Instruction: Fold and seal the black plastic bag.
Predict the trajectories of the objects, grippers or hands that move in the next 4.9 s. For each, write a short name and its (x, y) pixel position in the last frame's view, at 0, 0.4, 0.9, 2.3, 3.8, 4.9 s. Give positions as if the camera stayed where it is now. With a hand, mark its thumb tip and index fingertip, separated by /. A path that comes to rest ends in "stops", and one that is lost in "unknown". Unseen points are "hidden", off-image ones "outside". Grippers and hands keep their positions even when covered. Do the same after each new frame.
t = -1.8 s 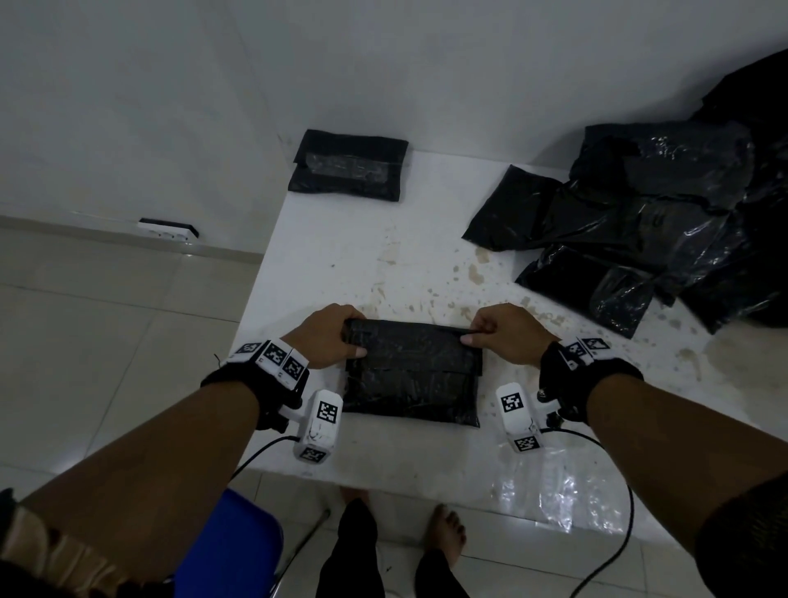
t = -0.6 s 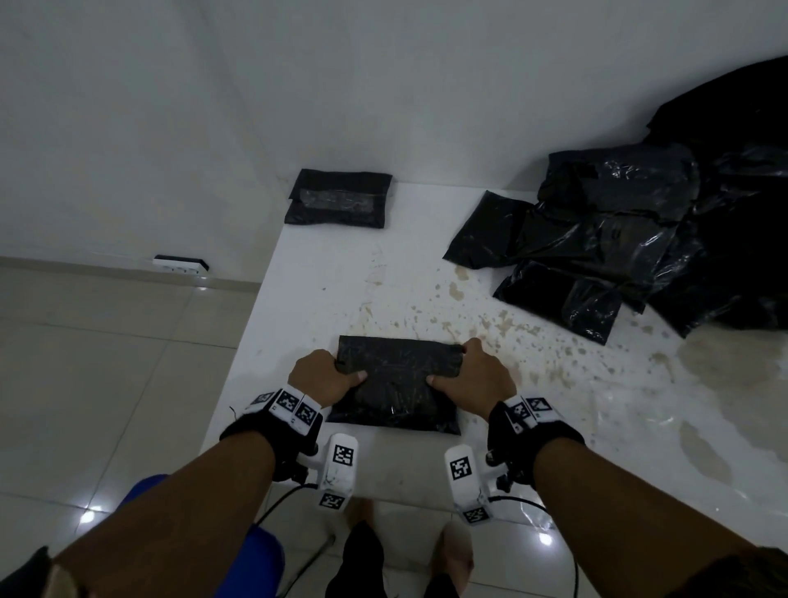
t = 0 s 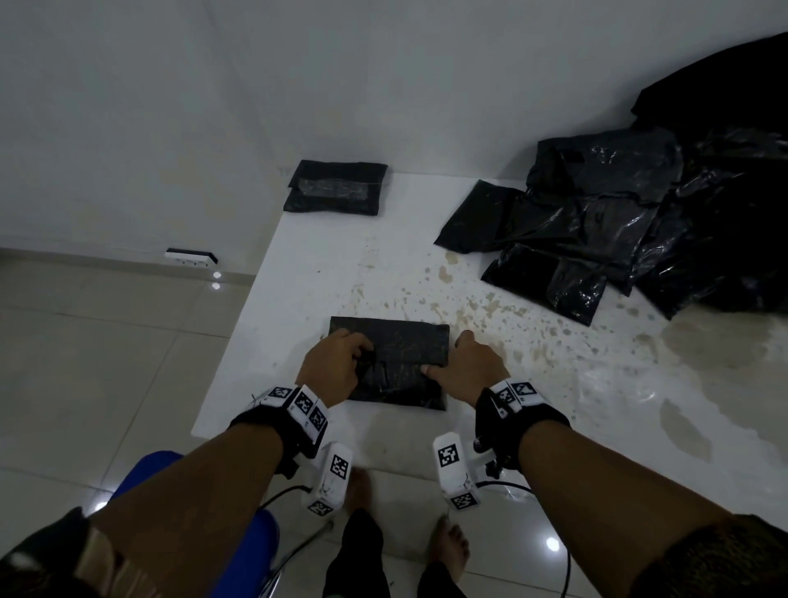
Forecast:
left hand: (348, 367)/(368, 353) (374, 384)/(367, 348) (373, 385)/(367, 349) (375, 385)/(369, 349) (374, 384)/(368, 349) (377, 372)/(384, 365)
right hand: (422, 366)/(457, 347) (498, 396)/(507, 383) (526, 448)/(534, 423) (480, 409)/(473, 397) (474, 388)/(475, 371) (415, 300)/(433, 294)

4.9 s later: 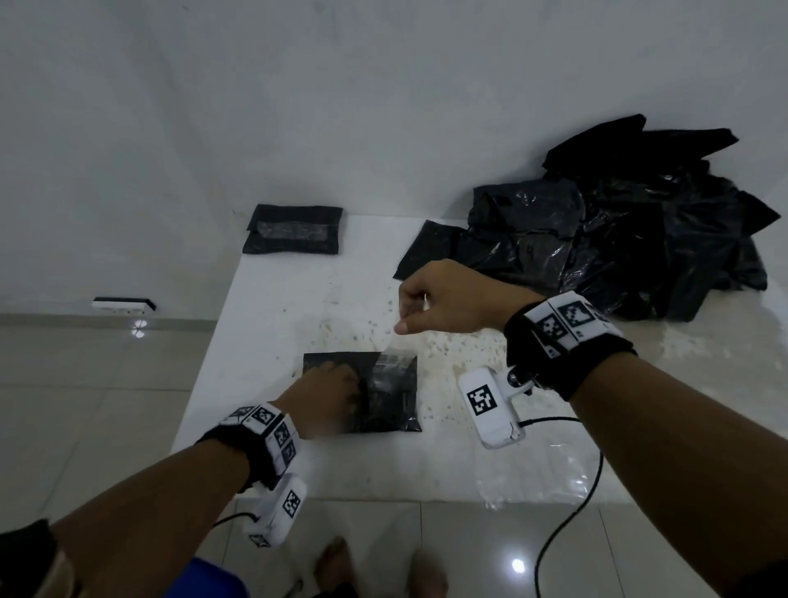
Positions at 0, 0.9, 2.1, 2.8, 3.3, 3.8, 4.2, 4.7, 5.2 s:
clear tape strip: (396, 354) (360, 345) (351, 386) (352, 386) (357, 387) (360, 387) (353, 388) (366, 391) (360, 390)
left hand: (354, 402)/(359, 395) (339, 373)/(333, 379) (311, 397)/(309, 405) (303, 389)/(293, 405) (322, 377)/(298, 398) (333, 376)/(308, 387) (295, 380)/(302, 394) (335, 390)/(308, 389) (334, 389)/(308, 390)
right hand: (395, 328)/(409, 322) (388, 314)/(399, 322) (394, 377)/(403, 391) (390, 380)/(409, 396) (391, 380)/(418, 389) (386, 379)/(422, 386) (401, 382)/(427, 401) (443, 384)/(446, 391) (395, 388)/(414, 374)

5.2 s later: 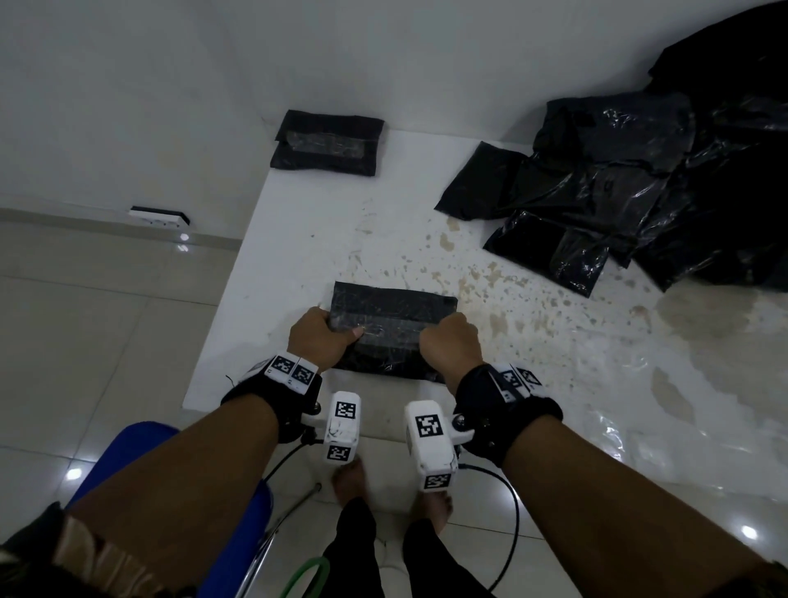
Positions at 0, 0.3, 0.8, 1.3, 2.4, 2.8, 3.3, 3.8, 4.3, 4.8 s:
black plastic bag: (390, 330) (391, 332) (400, 321) (395, 240) (423, 149) stops
black plastic bag: (505, 184) (505, 184) (505, 184) (505, 184) (505, 184) (505, 184) (516, 194) (504, 214) (489, 241) (509, 204)
clear tape strip: (388, 330) (391, 333) (400, 323) (399, 240) (424, 151) stops
left hand: (360, 327)/(333, 323) (362, 326)/(335, 329) (360, 305)/(343, 303) (350, 243)/(343, 248) (281, 213)/(282, 210) (312, 213)/(312, 215) (357, 216)/(356, 220) (397, 220)/(396, 224) (409, 234)/(408, 236) (400, 177)/(397, 177)
right hand: (425, 333)/(447, 320) (453, 333)/(467, 322) (432, 327)/(440, 347) (439, 266)/(426, 265) (412, 169)/(409, 180) (400, 162)/(400, 186) (489, 207)/(509, 181) (491, 226)/(489, 225) (529, 213)/(550, 184) (517, 126)/(516, 131)

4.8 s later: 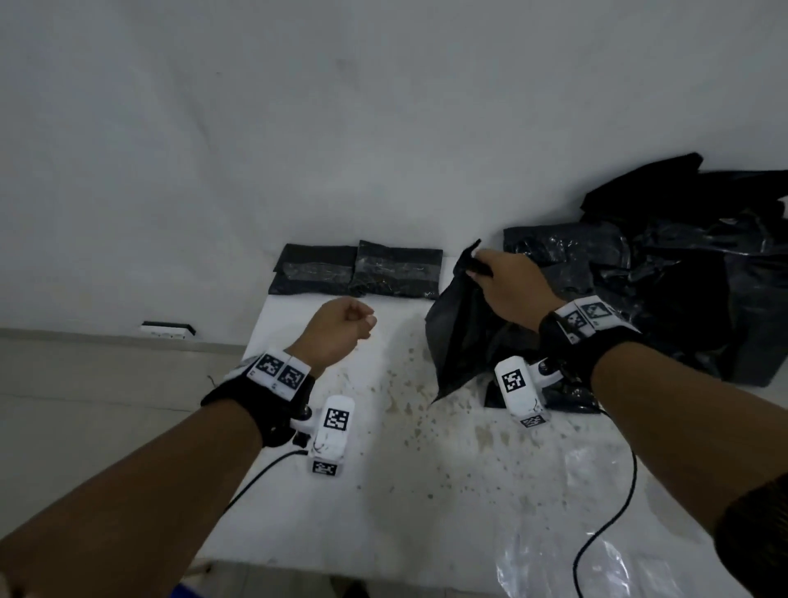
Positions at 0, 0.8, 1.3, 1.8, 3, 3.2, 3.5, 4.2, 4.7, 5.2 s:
black plastic bag: (474, 327) (443, 332) (392, 263) (382, 246) (377, 427) stops
left hand: (374, 316)/(372, 314) (419, 320)/(417, 312) (351, 255)/(345, 233) (333, 232)/(318, 215) (331, 414)/(318, 435) (327, 409)/(318, 424) (333, 411)/(324, 416) (332, 402)/(327, 411) (350, 383)/(340, 387) (334, 358)/(328, 369)
right hand: (469, 268)/(470, 270) (452, 239)/(450, 247) (436, 264)/(468, 206) (395, 277)/(392, 260) (412, 407)/(418, 415) (424, 411)/(421, 417) (420, 395)/(420, 409) (421, 407)/(429, 415) (415, 385)/(432, 406) (420, 363)/(429, 378)

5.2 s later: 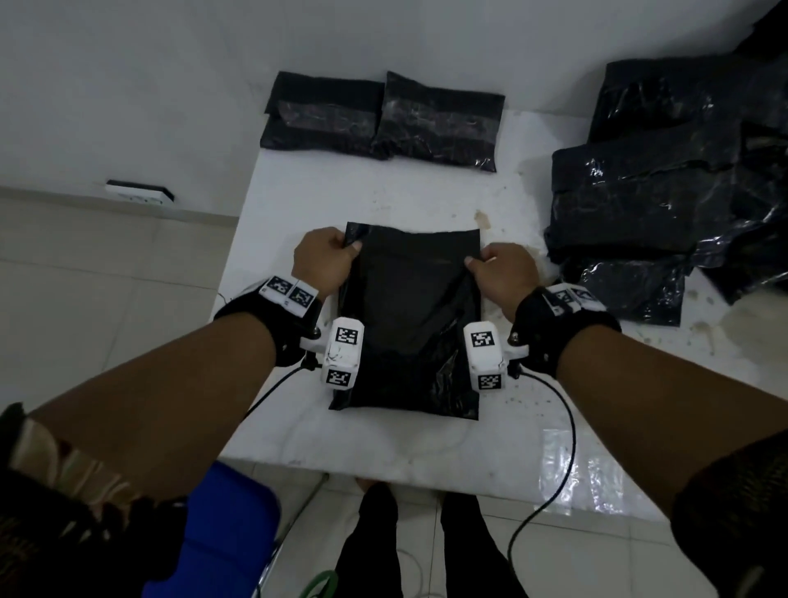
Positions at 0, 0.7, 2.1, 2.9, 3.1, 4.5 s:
black plastic bag: (409, 321) (409, 319) (407, 349) stops
left hand: (358, 241)/(351, 255) (359, 310)/(345, 316) (333, 308)/(349, 291) (364, 320)/(368, 324) (363, 334)/(358, 330) (355, 345)/(331, 323)
right hand: (468, 254)/(479, 274) (462, 310)/(481, 322) (495, 305)/(491, 310) (460, 328)/(490, 341) (464, 340)/(489, 351) (460, 353)/(487, 328)

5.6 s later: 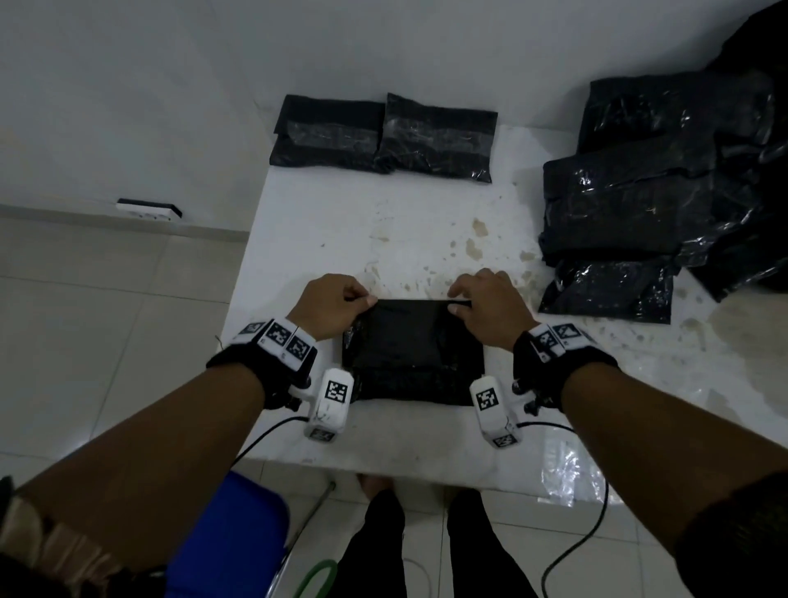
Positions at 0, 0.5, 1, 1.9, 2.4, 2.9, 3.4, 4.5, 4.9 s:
black plastic bag: (411, 351) (410, 350) (411, 350) (410, 353) (416, 353) (443, 361) (444, 362) (466, 381) (466, 381)
left hand: (374, 296)/(367, 299) (362, 302)/(354, 302) (374, 342)/(342, 364) (371, 358)/(344, 375) (386, 378)/(364, 392) (417, 388)/(388, 385) (410, 385)/(363, 377) (566, 452)/(542, 416) (570, 433)/(572, 437)
right hand: (450, 307)/(453, 299) (460, 308)/(466, 303) (439, 331)/(483, 313) (452, 363)/(490, 352) (537, 395)/(551, 382) (578, 460)/(582, 419) (549, 468)/(555, 411) (576, 470)/(572, 402) (589, 438)/(588, 436)

